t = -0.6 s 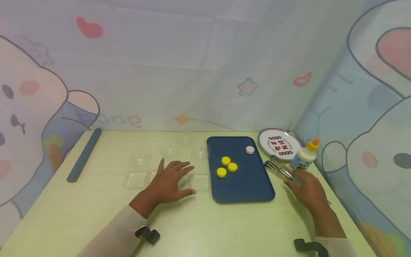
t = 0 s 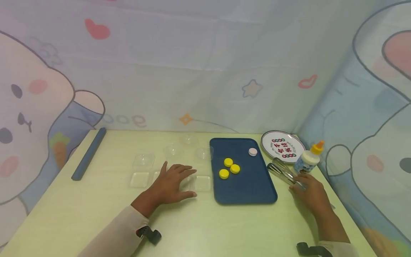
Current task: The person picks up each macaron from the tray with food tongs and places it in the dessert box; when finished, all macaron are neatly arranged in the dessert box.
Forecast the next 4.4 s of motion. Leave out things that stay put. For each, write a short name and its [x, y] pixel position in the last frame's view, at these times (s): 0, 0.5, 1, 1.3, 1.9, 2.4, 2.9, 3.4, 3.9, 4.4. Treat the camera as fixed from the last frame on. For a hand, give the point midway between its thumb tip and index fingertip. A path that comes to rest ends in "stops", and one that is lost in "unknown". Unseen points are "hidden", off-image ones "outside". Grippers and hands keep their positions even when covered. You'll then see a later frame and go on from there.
metal food tongs: [299, 184] [299, 184] [299, 185] [300, 184] [294, 179] [280, 181] [271, 184] [266, 183] stops
right hand: [285, 180] [288, 181] [288, 181] [289, 179] [283, 175] [271, 177] [263, 180] [258, 179] stops

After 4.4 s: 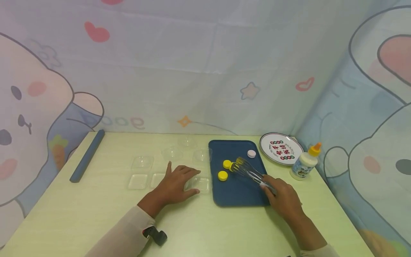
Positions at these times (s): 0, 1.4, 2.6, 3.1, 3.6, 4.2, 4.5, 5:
metal food tongs: [264, 183] [234, 188] [234, 189] [244, 185] [250, 183] stops
yellow macaron: [234, 167] [203, 178] [203, 186] stops
left hand: [199, 177] [199, 178] [198, 177] [196, 176] [182, 176] [179, 178] stops
right hand: [257, 180] [230, 184] [228, 185] [237, 181] [245, 180] stops

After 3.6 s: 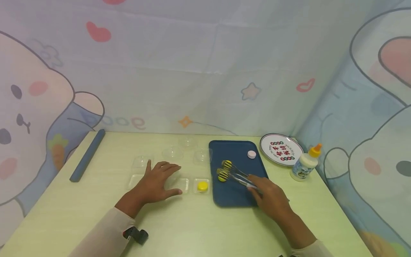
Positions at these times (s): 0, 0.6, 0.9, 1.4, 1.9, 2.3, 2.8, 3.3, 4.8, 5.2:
metal food tongs: [250, 183] [251, 186] [250, 187] [251, 184] [243, 182] [231, 182] [216, 185] [213, 186] [216, 181] [231, 180]
yellow macaron: [222, 176] [223, 176] [223, 176] [223, 172] [214, 169] [203, 170] [189, 175] [184, 179] [180, 183] [180, 183]
right hand: [244, 180] [245, 182] [245, 182] [245, 180] [237, 178] [226, 179] [213, 182] [209, 183] [213, 178] [227, 176]

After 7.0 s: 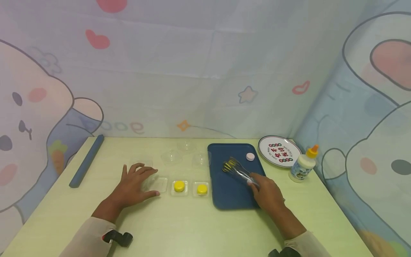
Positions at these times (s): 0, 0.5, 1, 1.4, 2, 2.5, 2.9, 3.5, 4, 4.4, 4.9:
metal food tongs: [251, 181] [251, 179] [242, 179] [230, 181] [206, 182] [195, 183] [190, 184] [185, 185] [185, 184] [187, 183] [206, 178]
yellow macaron: [227, 167] [225, 164] [216, 163] [204, 166] [178, 172] [168, 174] [163, 178] [160, 181] stops
left hand: [160, 178] [160, 178] [160, 178] [160, 178] [160, 177] [160, 176] [159, 176] [159, 176] [160, 176] [158, 175] [138, 175]
right hand: [245, 177] [245, 175] [237, 176] [224, 178] [203, 180] [193, 181] [188, 182] [184, 182] [183, 182] [187, 180] [203, 175]

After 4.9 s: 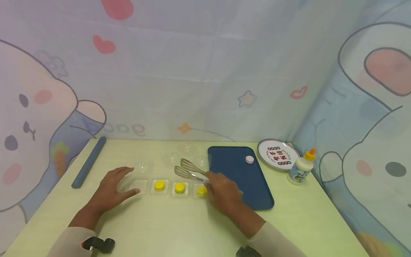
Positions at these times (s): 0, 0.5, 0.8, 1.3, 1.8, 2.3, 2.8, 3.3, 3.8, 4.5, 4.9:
metal food tongs: [207, 179] [224, 180] [234, 178] [251, 174] [263, 176] [265, 176] [266, 177] [264, 176] [254, 174] [237, 176] [225, 175]
pink macaron: [249, 159] [249, 159] [249, 159] [249, 159] [249, 159] [249, 159] [251, 159] [248, 157] [234, 155] [214, 158] [201, 160]
right hand: [204, 176] [219, 175] [228, 174] [246, 170] [256, 170] [260, 171] [260, 171] [258, 170] [248, 169] [232, 172] [220, 170]

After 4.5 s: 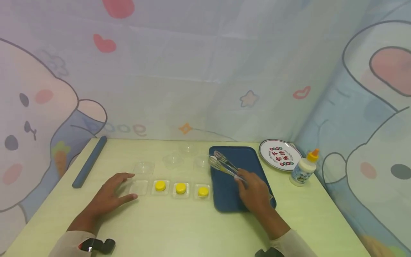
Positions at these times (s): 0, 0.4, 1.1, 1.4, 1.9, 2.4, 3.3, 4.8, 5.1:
metal food tongs: [239, 177] [227, 176] [200, 178] [186, 179] [175, 179] [171, 180] [166, 184] [168, 181] [173, 179]
pink macaron: [216, 158] [202, 160] [172, 168] [157, 172] [146, 175] [142, 177] [138, 182] [137, 186] [137, 186]
right hand: [233, 172] [221, 171] [196, 176] [184, 179] [173, 179] [169, 180] [164, 180] [166, 177] [172, 175]

